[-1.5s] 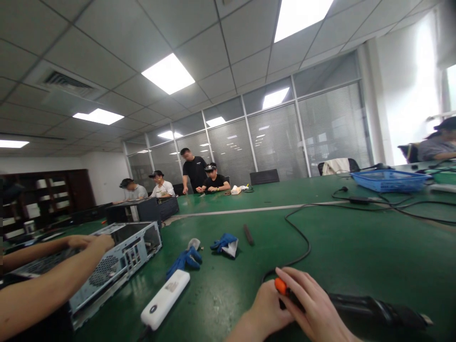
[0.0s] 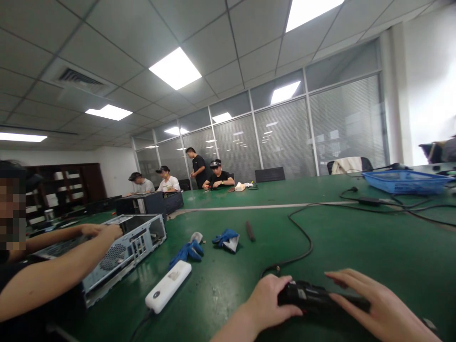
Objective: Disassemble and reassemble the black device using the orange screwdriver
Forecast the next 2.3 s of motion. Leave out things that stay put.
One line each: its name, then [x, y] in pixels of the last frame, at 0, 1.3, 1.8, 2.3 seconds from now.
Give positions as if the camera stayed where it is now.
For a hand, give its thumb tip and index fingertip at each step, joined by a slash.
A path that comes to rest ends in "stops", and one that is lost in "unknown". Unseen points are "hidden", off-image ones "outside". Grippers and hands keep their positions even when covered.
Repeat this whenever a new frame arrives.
black corded electric driver: [342, 302] hidden hidden outside
black plastic casing half: [324, 295] hidden hidden outside
left hand: [307, 323]/[294, 281] [293, 307]/[290, 288] [293, 306]/[290, 288] [288, 297]/[290, 286]

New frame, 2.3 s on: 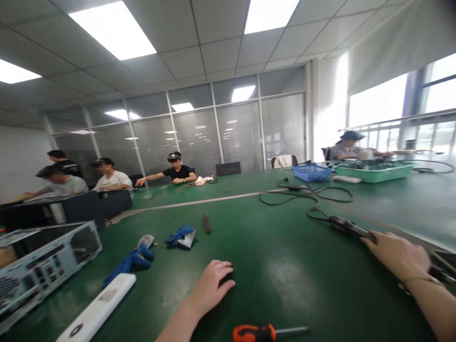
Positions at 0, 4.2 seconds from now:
black corded electric driver: [365, 235] [353, 229]
black plastic casing half: [356, 229] [302, 239]
right hand: [367, 236]/[373, 242] [310, 248]/[302, 241]

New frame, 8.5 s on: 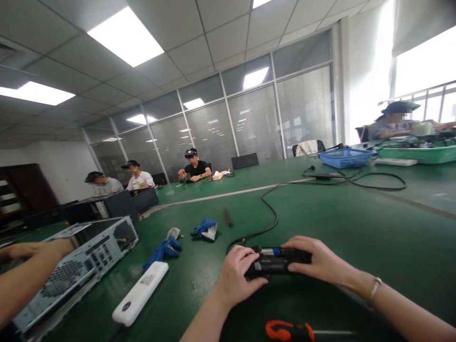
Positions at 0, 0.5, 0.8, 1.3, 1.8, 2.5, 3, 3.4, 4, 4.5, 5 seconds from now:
black plastic casing half: [272, 266] [271, 252] [268, 248] [269, 251] [268, 252] [268, 252] [271, 252] [270, 249] [269, 249] [270, 253] [271, 257]
left hand: [269, 284]/[263, 257] [254, 262]/[253, 244] [241, 253]/[246, 243] [246, 258]/[249, 245] [247, 259]/[250, 246] [249, 262]/[251, 248] [249, 262]/[252, 248] [252, 265]/[255, 244] [251, 261]/[254, 243] [253, 266]/[253, 249] [255, 271]/[253, 252]
right hand: [291, 267]/[282, 251] [287, 256]/[279, 243] [286, 256]/[278, 242] [286, 256]/[279, 243] [287, 256]/[279, 244] [288, 258]/[280, 248] [290, 259]/[281, 247] [287, 254]/[280, 245] [287, 255]/[278, 241] [290, 262]/[279, 245] [290, 262]/[282, 254]

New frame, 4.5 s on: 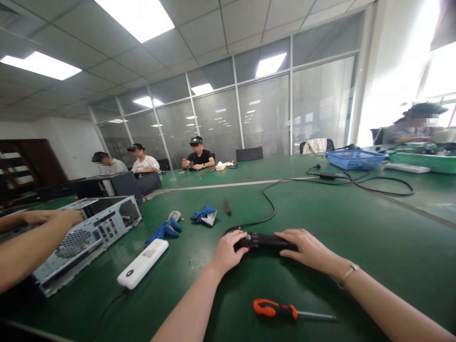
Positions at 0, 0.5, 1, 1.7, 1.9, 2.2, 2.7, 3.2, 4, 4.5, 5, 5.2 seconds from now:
orange-handled screwdriver: [292, 312] [292, 312] [292, 312] [292, 312] [258, 294] [273, 206] [266, 221] [254, 234] [247, 236] [252, 238] stops
black corded electric driver: [270, 243] [270, 247] [274, 248] [276, 249] [276, 249] [279, 249] [278, 248] [279, 250] [278, 249] [281, 249] stops
left hand: [247, 250]/[248, 235] [248, 255]/[248, 238] [248, 253]/[249, 239] [248, 256]/[249, 242] [249, 257]/[249, 242] [251, 257]/[252, 243] [250, 257]/[252, 239] [254, 259]/[258, 244] [251, 255]/[258, 245] [255, 253]/[262, 251] [255, 250]/[260, 254] [255, 249]/[260, 254]
right hand: [282, 250]/[274, 234] [282, 249]/[276, 242] [273, 255]/[265, 237] [266, 303]/[258, 291] [265, 298]/[260, 300] [267, 208]/[269, 193] [266, 226]/[271, 207] [260, 240]/[259, 222] [259, 242]/[251, 224] [257, 244]/[248, 225] stops

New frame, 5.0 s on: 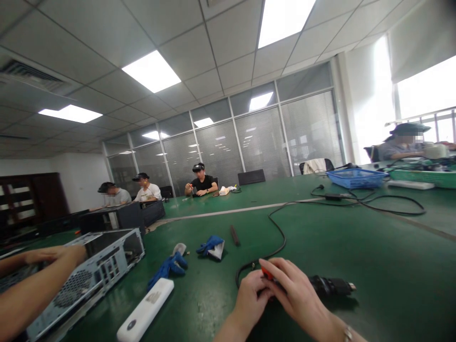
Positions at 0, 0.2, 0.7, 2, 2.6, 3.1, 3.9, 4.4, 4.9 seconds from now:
orange-handled screwdriver: [266, 274] [266, 272] [268, 274] [273, 270] [271, 267] [279, 264] [279, 257] stops
left hand: [272, 289]/[278, 294] [271, 288]/[277, 293] [277, 304]/[275, 278] [266, 289]/[267, 272] [265, 288]/[268, 274] [269, 299]/[267, 277] [272, 307]/[271, 282] stops
right hand: [271, 282]/[258, 262] [271, 282]/[260, 259] [272, 279]/[260, 260] [274, 274]/[266, 251] [275, 275]/[266, 249] [279, 269]/[277, 245] [280, 261]/[278, 236] [280, 263]/[273, 239] [280, 260]/[277, 236]

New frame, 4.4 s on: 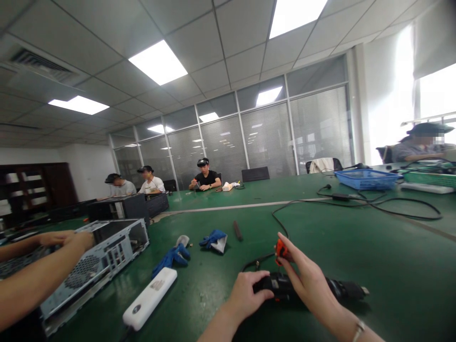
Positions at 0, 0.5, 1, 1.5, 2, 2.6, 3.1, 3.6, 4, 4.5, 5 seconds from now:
right hand: [285, 259]/[279, 235] [286, 256]/[283, 233] [284, 257]/[283, 233] [283, 256]/[283, 234] [288, 255]/[287, 230] stops

